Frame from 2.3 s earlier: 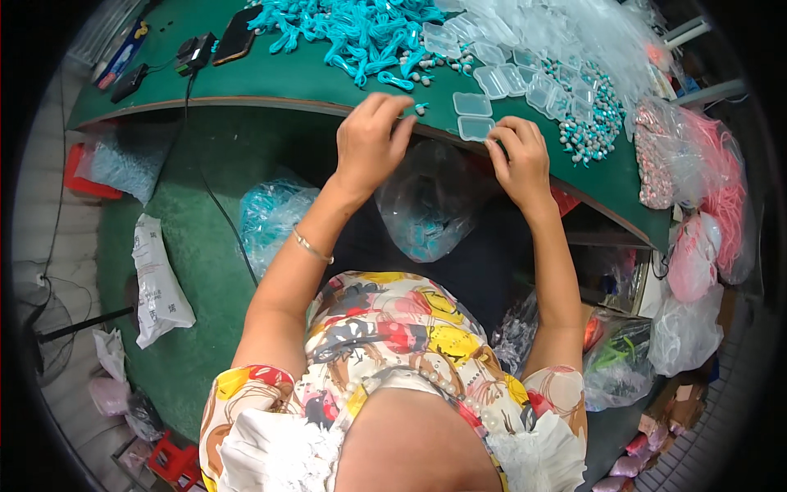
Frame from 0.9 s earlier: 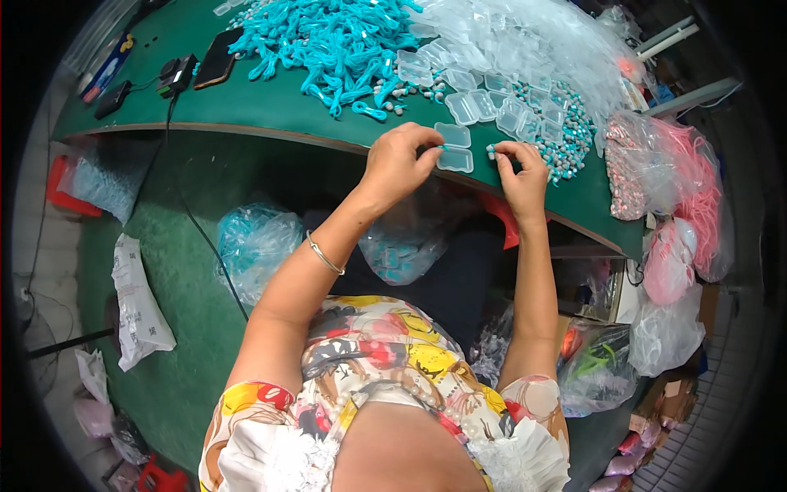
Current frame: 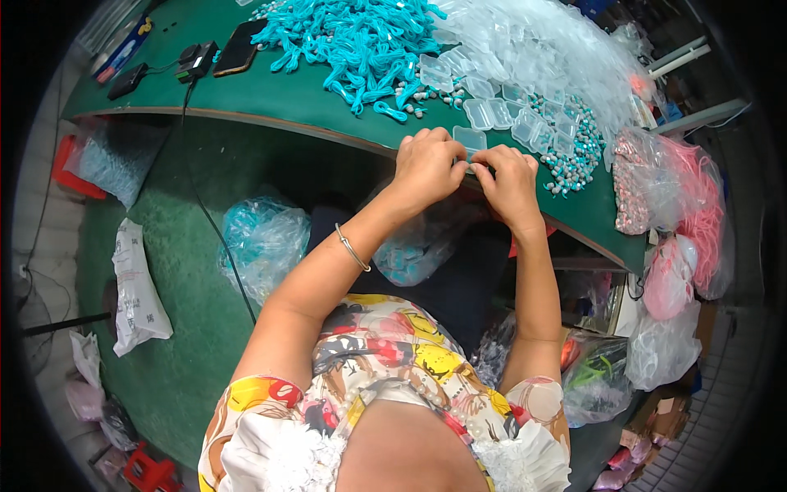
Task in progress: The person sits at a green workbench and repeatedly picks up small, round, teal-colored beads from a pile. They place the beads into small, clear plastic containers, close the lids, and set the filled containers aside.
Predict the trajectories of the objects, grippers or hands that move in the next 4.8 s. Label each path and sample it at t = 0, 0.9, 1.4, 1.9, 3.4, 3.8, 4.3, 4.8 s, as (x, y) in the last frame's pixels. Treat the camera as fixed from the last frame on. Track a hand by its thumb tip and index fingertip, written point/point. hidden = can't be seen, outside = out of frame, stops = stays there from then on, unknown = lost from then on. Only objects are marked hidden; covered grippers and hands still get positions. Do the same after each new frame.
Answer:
clear plastic hinged container: (488, 114) (488, 114) (488, 114) (488, 114) (462, 151) (462, 153) (462, 147) (462, 160)
teal cord bundle: (390, 112) (445, 109) (455, 155) (457, 161) hidden hidden hidden hidden
left hand: (462, 165)/(460, 153) (449, 175)/(451, 147) (446, 174)/(446, 145) (447, 173)/(453, 133) (423, 114)/(421, 110) (439, 142)/(439, 132) (451, 163)/(450, 155) (454, 175)/(452, 145)
right hand: (478, 166)/(477, 160) (457, 116)/(456, 109) (472, 154)/(469, 147) (470, 154)/(475, 139) (471, 148)/(473, 141) (504, 158)/(507, 151) (472, 168)/(464, 160) (424, 95)/(413, 85)

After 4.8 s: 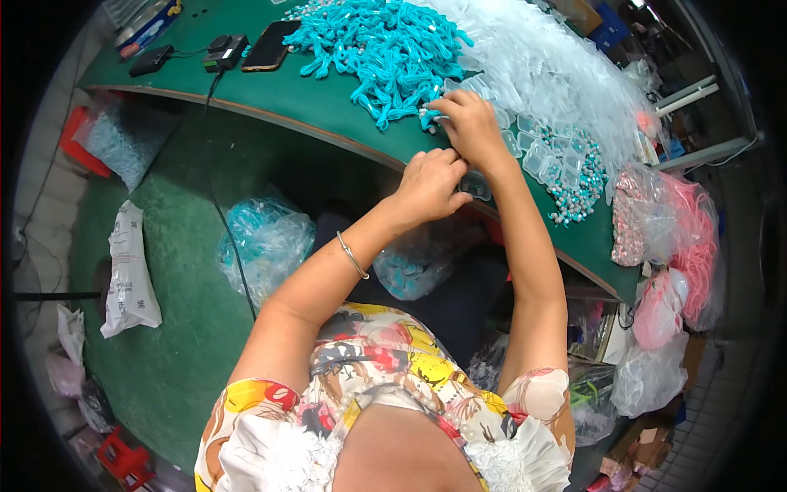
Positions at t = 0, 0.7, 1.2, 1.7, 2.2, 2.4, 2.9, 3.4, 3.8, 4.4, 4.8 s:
clear plastic hinged container: (475, 184) (474, 182) (475, 176) (473, 174) (474, 172) (473, 172) (474, 174) (475, 172) (478, 174) (475, 193) (466, 236)
teal cord bundle: (429, 116) (425, 117) (483, 171) (470, 176) (477, 180) (478, 179) (478, 180) (477, 182) (476, 182) hidden hidden
left hand: (465, 198)/(466, 168) (464, 197)/(467, 168) (466, 199)/(467, 170) (465, 196)/(466, 167) (465, 193)/(468, 174) (464, 193)/(467, 174) (466, 193)/(468, 176) (464, 191)/(468, 174) (464, 192)/(471, 170) (470, 189)/(464, 181) (463, 239)/(452, 229)
right hand: (445, 118)/(436, 107) (437, 117)/(429, 106) (494, 180)/(497, 171) (487, 185)/(483, 176) (493, 191)/(496, 186) (489, 191)/(491, 187) (482, 207)/(487, 187) (492, 165)/(490, 149) (484, 163)/(487, 149) (474, 195)/(476, 183) (487, 162)/(492, 154)

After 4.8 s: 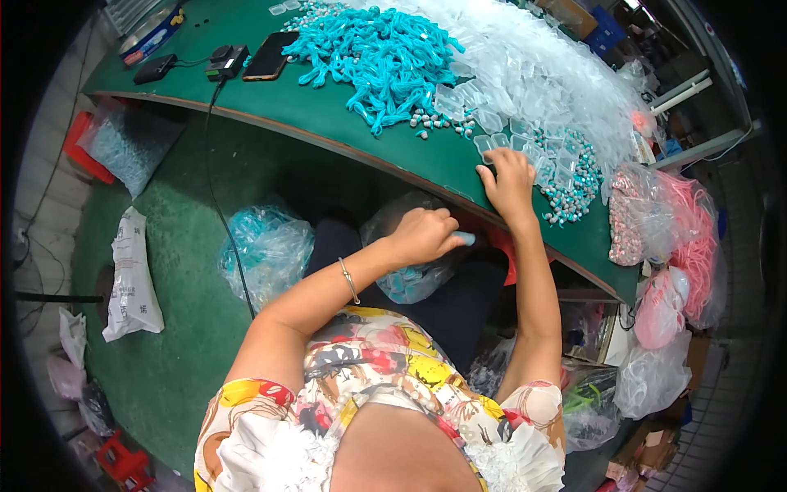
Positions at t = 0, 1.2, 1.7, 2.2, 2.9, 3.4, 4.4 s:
clear plastic hinged container: (492, 145) (487, 175) (472, 167) (463, 166) (461, 177) (463, 168) (468, 178)
teal cord bundle: hidden hidden hidden hidden hidden (471, 162) (469, 180)
left hand: (459, 242)/(448, 232) (464, 166)/(472, 156) (455, 177)/(452, 169) (452, 189)/(455, 162) (454, 190)/(458, 162) (454, 191)/(457, 161) (462, 186)/(460, 168)
right hand: (481, 166)/(487, 157) (533, 198)/(535, 192) (474, 185)/(470, 181) (474, 130)/(469, 123) (440, 111)/(443, 105) (484, 170)/(487, 168) (469, 189)/(475, 173)

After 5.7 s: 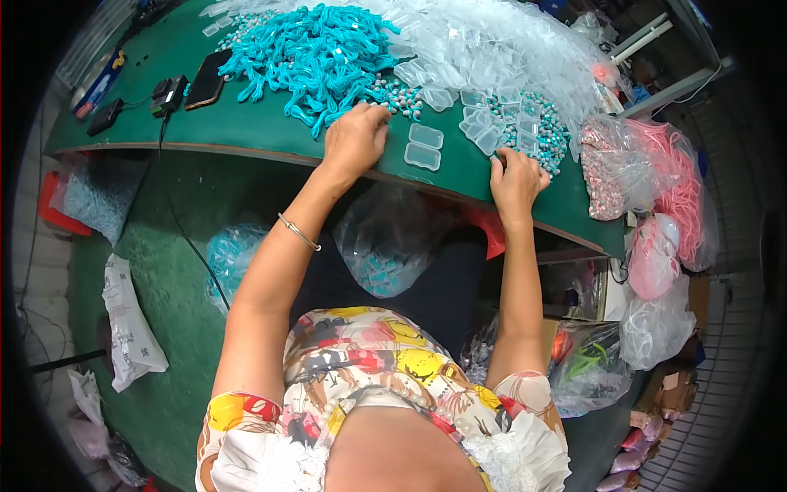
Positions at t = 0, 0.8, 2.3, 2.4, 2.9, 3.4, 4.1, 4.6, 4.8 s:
clear plastic hinged container: (424, 146) (427, 143) (422, 146) (422, 146) (427, 148) (429, 156) (437, 219) hidden hidden
clear plastic hinged container: hidden hidden hidden hidden hidden hidden hidden (453, 98) (440, 132)
left hand: (384, 127)/(384, 119) (420, 154)/(413, 149) (412, 165)/(409, 140) (411, 164)/(412, 135) (411, 168)/(412, 144) (416, 163)/(418, 141) (432, 229)/(421, 217) (355, 119)/(356, 113) (366, 125)/(367, 119)
right hand: (495, 161)/(498, 155) (432, 161)/(430, 155) (438, 150)/(439, 143) (435, 152)/(435, 144) (437, 141)/(441, 128) (434, 165)/(434, 148) (432, 106)/(434, 86) (471, 96)/(468, 82) (455, 128)/(454, 114)

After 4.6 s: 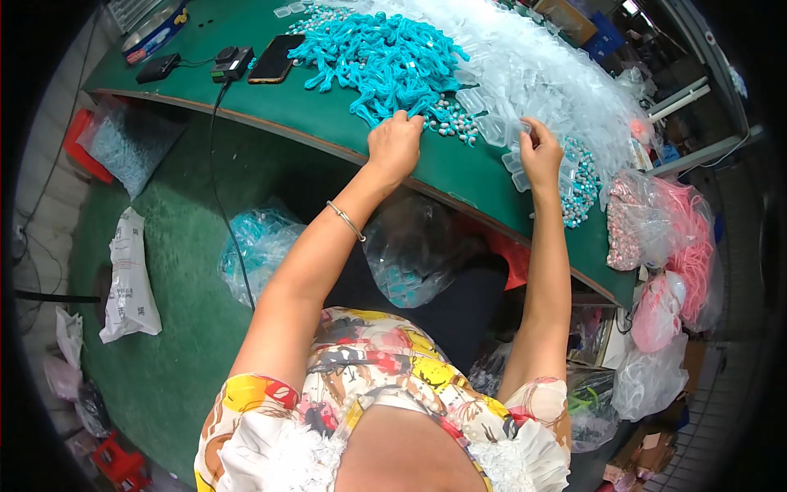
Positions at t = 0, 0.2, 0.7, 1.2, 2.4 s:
clear plastic hinged container: (507, 132) (489, 162) (481, 178) (478, 180) (469, 181)
left hand: (414, 132)/(416, 126) (423, 140)/(425, 135) (433, 151)/(432, 147) (433, 154)/(435, 147) (461, 194)/(454, 181)
right hand: (523, 133)/(522, 120) (503, 160)/(504, 147) (495, 182)/(500, 191) (544, 206)/(547, 204) (458, 129)/(451, 125)

